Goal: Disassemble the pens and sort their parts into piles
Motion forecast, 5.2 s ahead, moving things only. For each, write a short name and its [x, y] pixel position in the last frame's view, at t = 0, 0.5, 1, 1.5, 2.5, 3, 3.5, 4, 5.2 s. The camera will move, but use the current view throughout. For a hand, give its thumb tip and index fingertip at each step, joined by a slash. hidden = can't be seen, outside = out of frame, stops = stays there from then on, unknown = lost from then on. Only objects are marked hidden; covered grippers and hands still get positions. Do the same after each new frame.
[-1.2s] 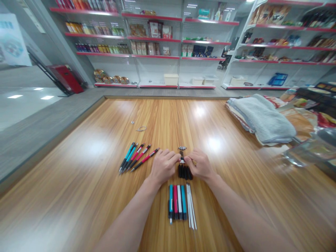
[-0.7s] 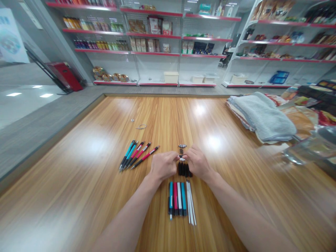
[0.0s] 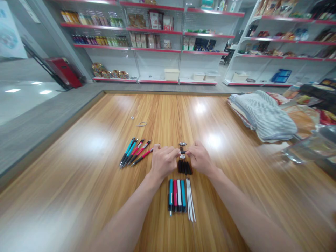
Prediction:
right hand: [189, 152]/[190, 159] [187, 153]/[190, 161] [188, 157]/[192, 163] [186, 149]/[188, 153] [188, 149]/[186, 144] [186, 151]/[184, 146] [187, 151]/[185, 143] [189, 149]/[185, 148] [190, 148]/[185, 149]

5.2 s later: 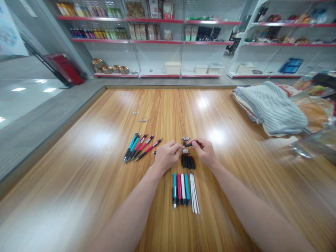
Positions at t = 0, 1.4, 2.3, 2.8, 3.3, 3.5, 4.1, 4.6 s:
white pen barrel: [169, 149] [167, 150] [166, 156] [167, 156] stops
black rubber pen grip: [190, 145] [195, 162] stops
left hand: [183, 148]/[181, 150] [181, 146]/[179, 150] [180, 158]/[177, 161] [189, 171]/[178, 160] [189, 171]/[179, 161] stops
right hand: [193, 143]/[189, 144] [196, 157]/[196, 156] [199, 170]/[196, 157] [199, 168]/[195, 158] [198, 170]/[194, 157] stops

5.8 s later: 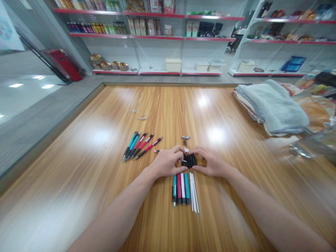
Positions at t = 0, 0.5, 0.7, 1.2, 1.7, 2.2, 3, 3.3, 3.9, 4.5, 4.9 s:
white pen barrel: [170, 156] [167, 153] [165, 153] [166, 154] [167, 154] [167, 154] [164, 151] [159, 147] stops
white ink refill: hidden hidden hidden hidden hidden hidden [180, 148] [175, 140] [177, 141] stops
left hand: [187, 168]/[182, 162] [186, 162]/[179, 156] [183, 156]/[179, 155] [183, 158]/[180, 157] [183, 158]/[182, 157] [182, 158]/[180, 158] [173, 153]/[177, 154] [171, 144]/[172, 147] stops
right hand: [195, 168]/[190, 154] [195, 164]/[193, 152] [195, 160]/[193, 150] [194, 160]/[192, 150] [195, 162]/[191, 151] [195, 160]/[191, 153] [197, 147]/[196, 148] [194, 140]/[196, 144] [192, 143]/[195, 147] stops

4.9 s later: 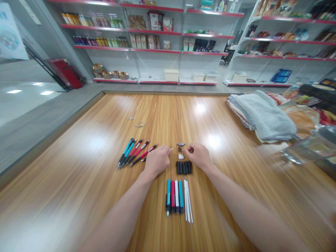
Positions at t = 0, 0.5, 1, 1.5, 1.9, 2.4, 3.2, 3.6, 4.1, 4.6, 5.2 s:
white ink refill: [172, 149] [171, 148] [171, 149] [170, 151] [169, 145] [174, 147] [176, 149] [176, 150] [177, 150] [177, 149] [183, 145]
left hand: [169, 151]/[168, 154] [169, 151]/[168, 154] [168, 152]/[168, 156] [167, 152]/[166, 157] [167, 148]/[166, 152] [171, 149]/[172, 151] [174, 152]/[175, 153] stops
right hand: [187, 149]/[190, 153] [188, 150]/[190, 153] [188, 149]/[190, 153] [187, 149]/[189, 153] [187, 148]/[190, 152] [186, 149]/[188, 152] [186, 152]/[185, 152] [186, 152]/[185, 152] [185, 151]/[184, 152] [184, 151]/[183, 148] [193, 142]/[193, 145]

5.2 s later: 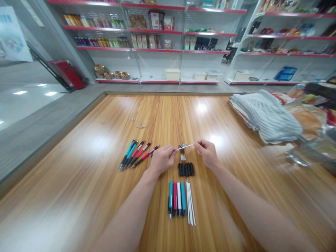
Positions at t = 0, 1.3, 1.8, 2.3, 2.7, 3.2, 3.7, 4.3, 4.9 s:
white pen barrel: [163, 153] hidden hidden hidden hidden hidden [178, 154] [183, 149] [183, 151]
white ink refill: [185, 147] [197, 203] [195, 203] [194, 203] stops
left hand: [176, 151]/[177, 154] [174, 150]/[175, 153] [174, 151]/[175, 153] [174, 151]/[175, 153] [174, 151]/[175, 153] [172, 151]/[174, 149] [168, 144]/[169, 138] [175, 150]/[176, 145] [178, 154]/[179, 152]
right hand: [195, 144]/[195, 147] [196, 194]/[206, 195] [195, 195]/[204, 192] [194, 195]/[203, 193] [193, 195]/[203, 192] [194, 170]/[203, 174] [186, 162]/[185, 152] [194, 150]/[192, 148] [193, 151]/[191, 149]

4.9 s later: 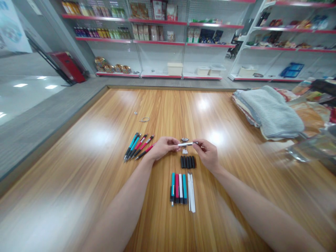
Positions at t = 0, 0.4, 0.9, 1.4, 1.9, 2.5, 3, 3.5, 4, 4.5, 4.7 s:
white pen barrel: [185, 144] [192, 142] [195, 140] [206, 135] [197, 151] [196, 153] [196, 153] [196, 153] [195, 149] [189, 146] [184, 148]
left hand: [180, 147]/[181, 146] [180, 146]/[181, 145] [181, 150]/[180, 150] [180, 153]/[181, 151] [180, 152]/[181, 152] [180, 152]/[181, 151] [182, 153]/[182, 151] [182, 153]/[183, 151] [185, 153]/[184, 148] [187, 145]/[189, 144] [179, 138]/[180, 141]
right hand: [195, 145]/[193, 142] [201, 142]/[199, 141] [205, 138]/[204, 142] [206, 139]/[205, 135] [193, 149]/[197, 156] [192, 151]/[197, 158] [191, 150]/[195, 157] [191, 150]/[196, 157] [191, 151]/[189, 145] [195, 148]/[191, 145] [201, 143]/[196, 142]

